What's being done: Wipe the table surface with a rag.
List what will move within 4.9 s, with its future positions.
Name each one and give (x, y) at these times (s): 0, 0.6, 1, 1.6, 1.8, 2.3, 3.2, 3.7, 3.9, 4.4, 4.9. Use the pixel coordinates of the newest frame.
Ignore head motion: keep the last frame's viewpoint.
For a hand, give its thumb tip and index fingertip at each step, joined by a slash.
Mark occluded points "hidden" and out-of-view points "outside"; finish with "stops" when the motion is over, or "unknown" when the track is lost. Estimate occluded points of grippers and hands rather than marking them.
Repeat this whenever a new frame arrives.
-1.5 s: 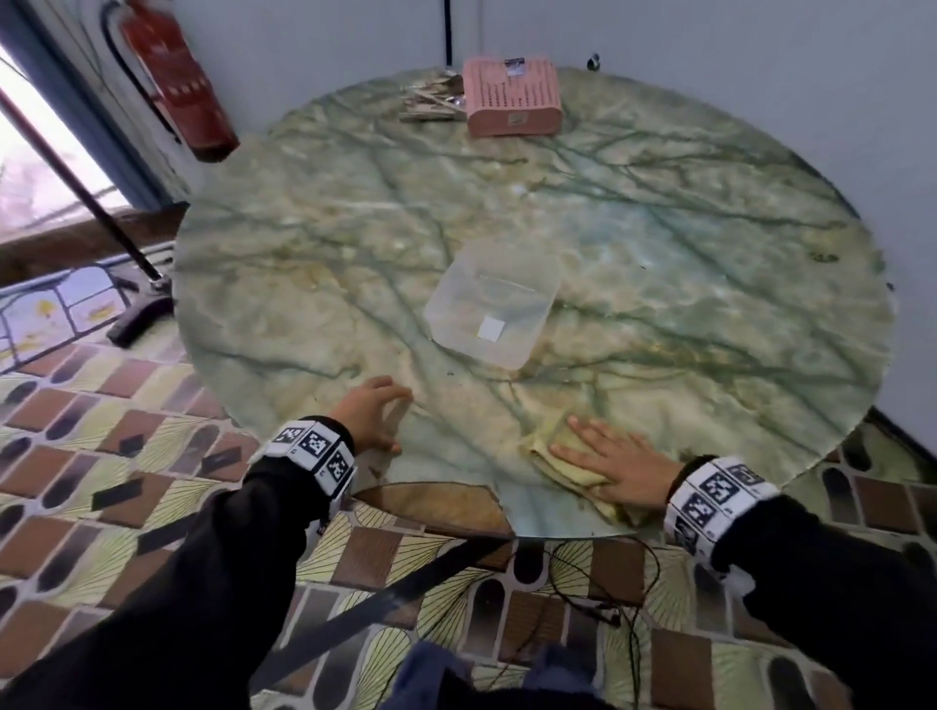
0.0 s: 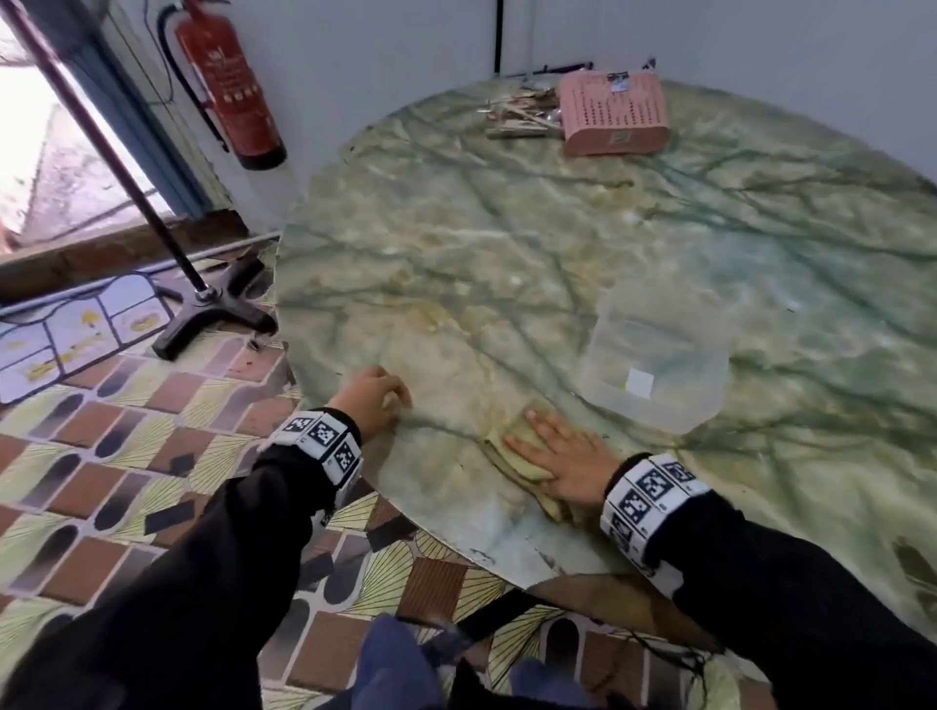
yellow-green rag: (527, 461) (505, 382) (422, 391) (390, 366) (475, 312) (448, 368) (489, 270) (523, 247) (439, 211) (473, 255) (413, 320)
left hand: (391, 412)/(404, 403) (342, 393)/(353, 333) (331, 368)/(354, 336) (327, 292)/(346, 274) (332, 285)/(362, 252) (329, 290)/(367, 249) (353, 240)/(368, 241) (384, 221)/(412, 198) (387, 210)/(412, 195) stops
right hand: (541, 483)/(506, 431) (497, 391)/(510, 346) (426, 417)/(408, 371) (390, 385)/(375, 346) (466, 318)/(485, 285) (431, 373)/(465, 340) (467, 272)/(501, 258) (513, 248)/(534, 225) (431, 199)/(443, 205) (453, 257)/(484, 239) (397, 316)/(440, 301)

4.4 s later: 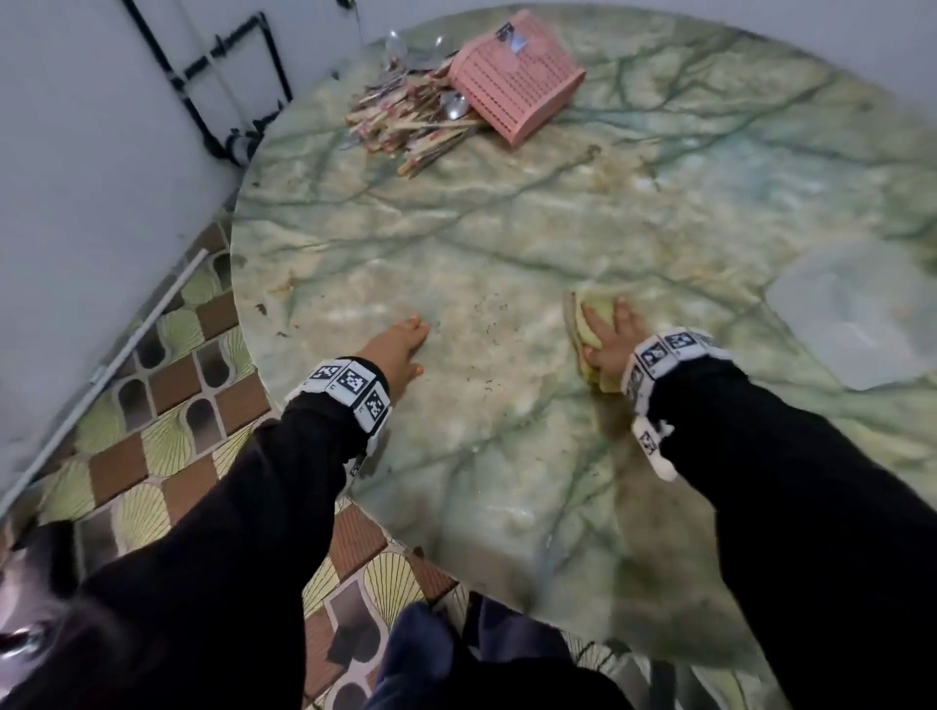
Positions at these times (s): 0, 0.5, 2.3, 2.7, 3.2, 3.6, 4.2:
yellow-green rag: (597, 334) (674, 464) (592, 330) (601, 275) (610, 217) (617, 178) (672, 198)
left hand: (419, 363)/(421, 313) (420, 361)/(422, 314) (441, 328)/(443, 302) (489, 279)/(501, 213) stops
right hand: (579, 353)/(579, 307) (650, 476)/(660, 416) (599, 345)/(579, 304) unknown

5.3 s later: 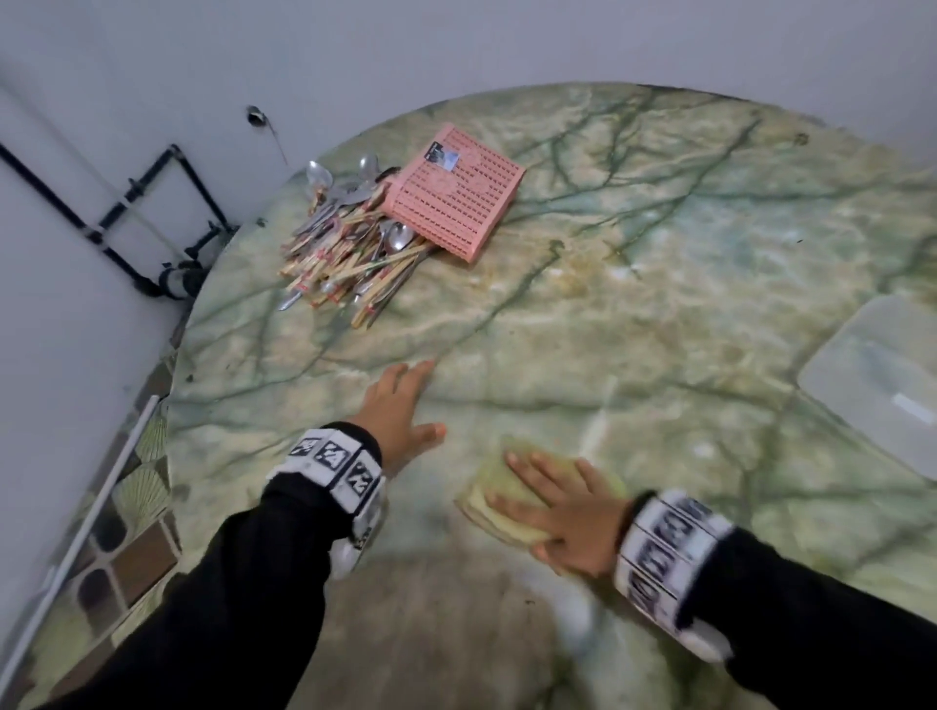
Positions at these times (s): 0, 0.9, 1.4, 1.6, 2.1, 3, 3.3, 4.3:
yellow-green rag: (524, 495) (516, 547) (393, 633) (520, 423) (404, 494) (270, 401) (214, 459) (434, 375)
left hand: (442, 430)/(428, 358) (290, 558)/(305, 473) (292, 555)/(305, 472) (291, 555)/(307, 474) (259, 465)/(272, 443) (211, 407)/(233, 355) (210, 409)/(232, 356) (232, 397)/(251, 360)
right hand: (533, 535)/(487, 473) (519, 540)/(522, 472) (408, 672)/(449, 543) (520, 425)/(531, 376) (447, 520)/(416, 466) (296, 427)/(304, 377) (273, 493)/(256, 445) (440, 392)/(462, 353)

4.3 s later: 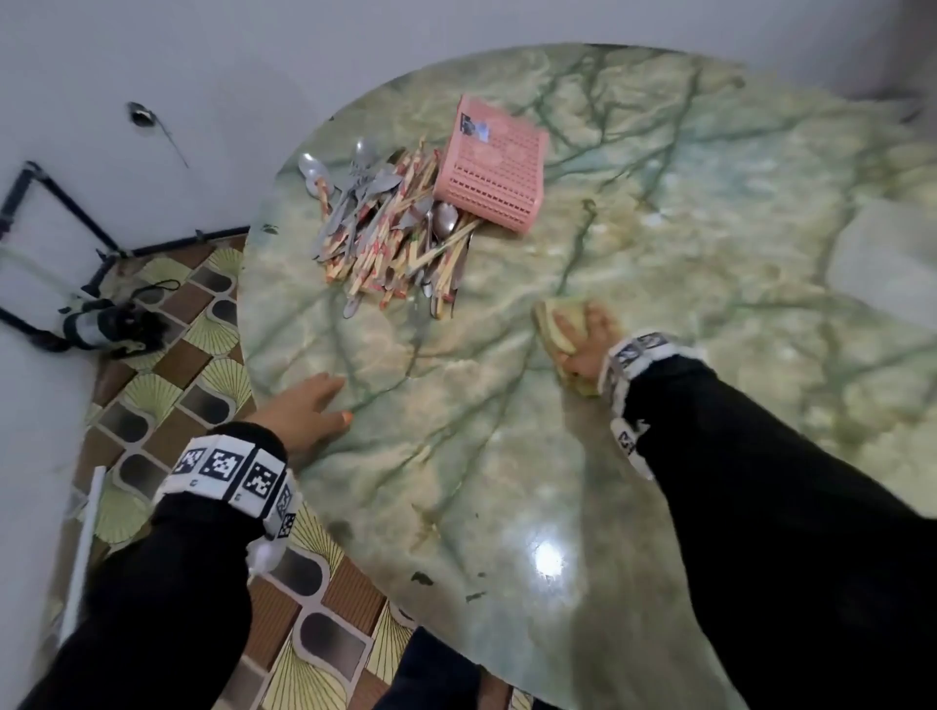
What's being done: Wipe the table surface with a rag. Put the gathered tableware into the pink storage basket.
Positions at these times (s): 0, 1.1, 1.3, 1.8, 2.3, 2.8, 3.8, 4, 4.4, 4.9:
yellow-green rag: (574, 340) (764, 466) (798, 401) (808, 376) (832, 380) (858, 384) stops
pink storage basket: (493, 164) (493, 164) (493, 164) (493, 164) (493, 164) (497, 161) (578, 219) (587, 248) (585, 278) (585, 274)
left hand: (352, 415)/(344, 374) (651, 471)/(635, 391) (648, 476)/(632, 394) (649, 475)/(635, 396) (604, 415)/(594, 391) (474, 195)/(465, 175) (526, 190)/(536, 190) (519, 222)/(530, 221) (529, 280)/(515, 198) (522, 274)/(515, 198)
right hand: (556, 359)/(557, 319) (826, 510)/(772, 453) (851, 436)/(807, 379) (866, 410)/(819, 355) (796, 365)/(801, 375) (512, 231)/(523, 193) (619, 217)/(703, 152) (639, 256)/(691, 180) (618, 297)/(670, 233) (622, 301)/(671, 236)

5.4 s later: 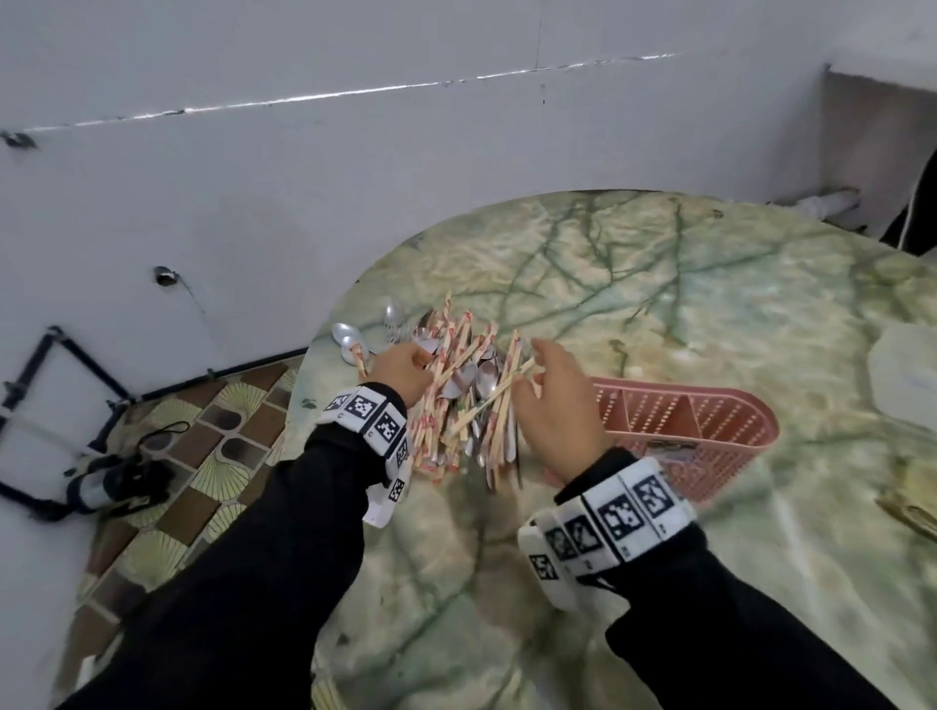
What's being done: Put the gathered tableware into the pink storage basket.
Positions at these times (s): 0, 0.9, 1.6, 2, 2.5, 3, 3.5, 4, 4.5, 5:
bunch of wrapped chopsticks and a spoon: hidden (500, 364) (526, 369) (503, 369) (496, 361) (488, 334) (468, 347) (479, 348) (514, 323) (588, 258)
bunch of wrapped chopsticks and metal cutlery: hidden (444, 349) (439, 341) (387, 333) (418, 354) (423, 341) (425, 343) (430, 335) (427, 297) (467, 259)
left hand: (427, 370)/(430, 362) (448, 365)/(440, 372) (437, 351)/(443, 339) (390, 342)/(390, 356) (413, 360)/(409, 370) (440, 362)/(424, 373) (439, 373)/(412, 373) (437, 349)/(436, 355) (437, 306)/(441, 312) (488, 281)/(491, 271)
right hand: (516, 370)/(528, 331) (488, 394)/(502, 397) (506, 388)/(522, 385) (472, 374)/(496, 388) (473, 377)/(474, 380) (460, 347)/(481, 343) (454, 371)/(471, 367) (469, 373)/(470, 378) (502, 335)/(492, 330) (623, 206)/(577, 247)

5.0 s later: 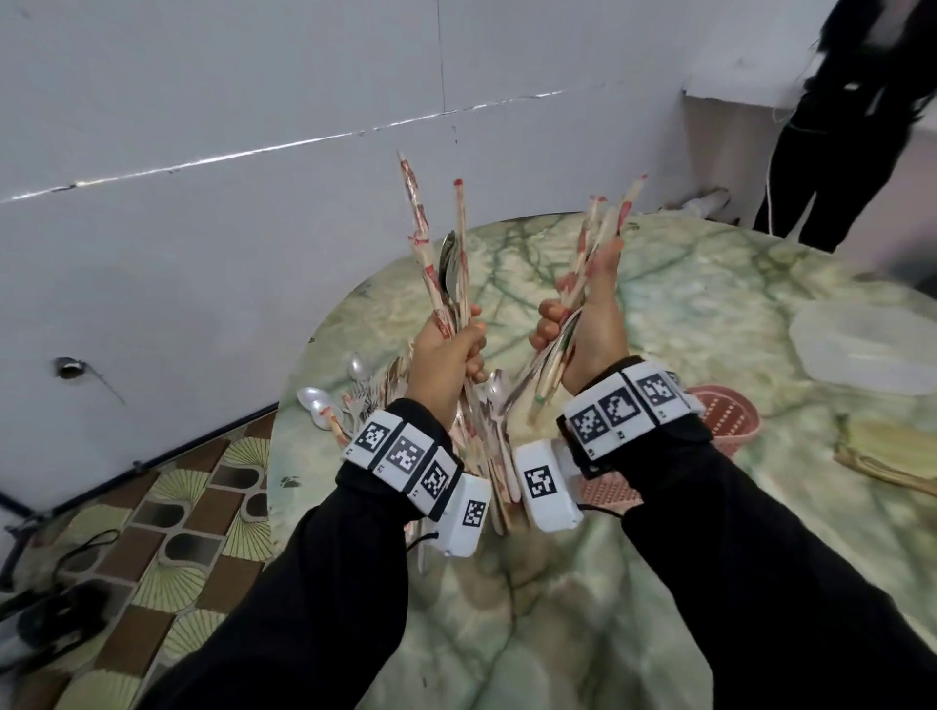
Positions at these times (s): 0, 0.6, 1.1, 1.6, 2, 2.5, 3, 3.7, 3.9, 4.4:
pink storage basket: (681, 444) (681, 444) (681, 444) (681, 444) (658, 449) stops
bunch of wrapped chopsticks and a spoon: (578, 293) (738, 293) (653, 337) (634, 363) (651, 392) stops
bunch of wrapped chopsticks and metal cutlery: (451, 307) (522, 317) (524, 330) (521, 333) (519, 334) (541, 315) (574, 367) (593, 412) (593, 412) (592, 382)
left hand: (477, 326)/(481, 316) (546, 331)/(552, 317) (552, 341)/(559, 324) (550, 346)/(554, 330) (545, 346)/(552, 336) (584, 318)/(576, 303) (606, 392)/(589, 355) (642, 425)/(568, 316) (638, 443)/(531, 348) (643, 400)/(585, 356)
right hand: (597, 241)/(559, 282) (673, 273)/(690, 298) (601, 348)/(611, 340) (580, 393)/(596, 349) (626, 434)/(625, 367) (659, 451)/(630, 403) (653, 447)/(622, 395) (654, 450)/(620, 394) (643, 456)/(615, 381) (606, 420)/(611, 403)

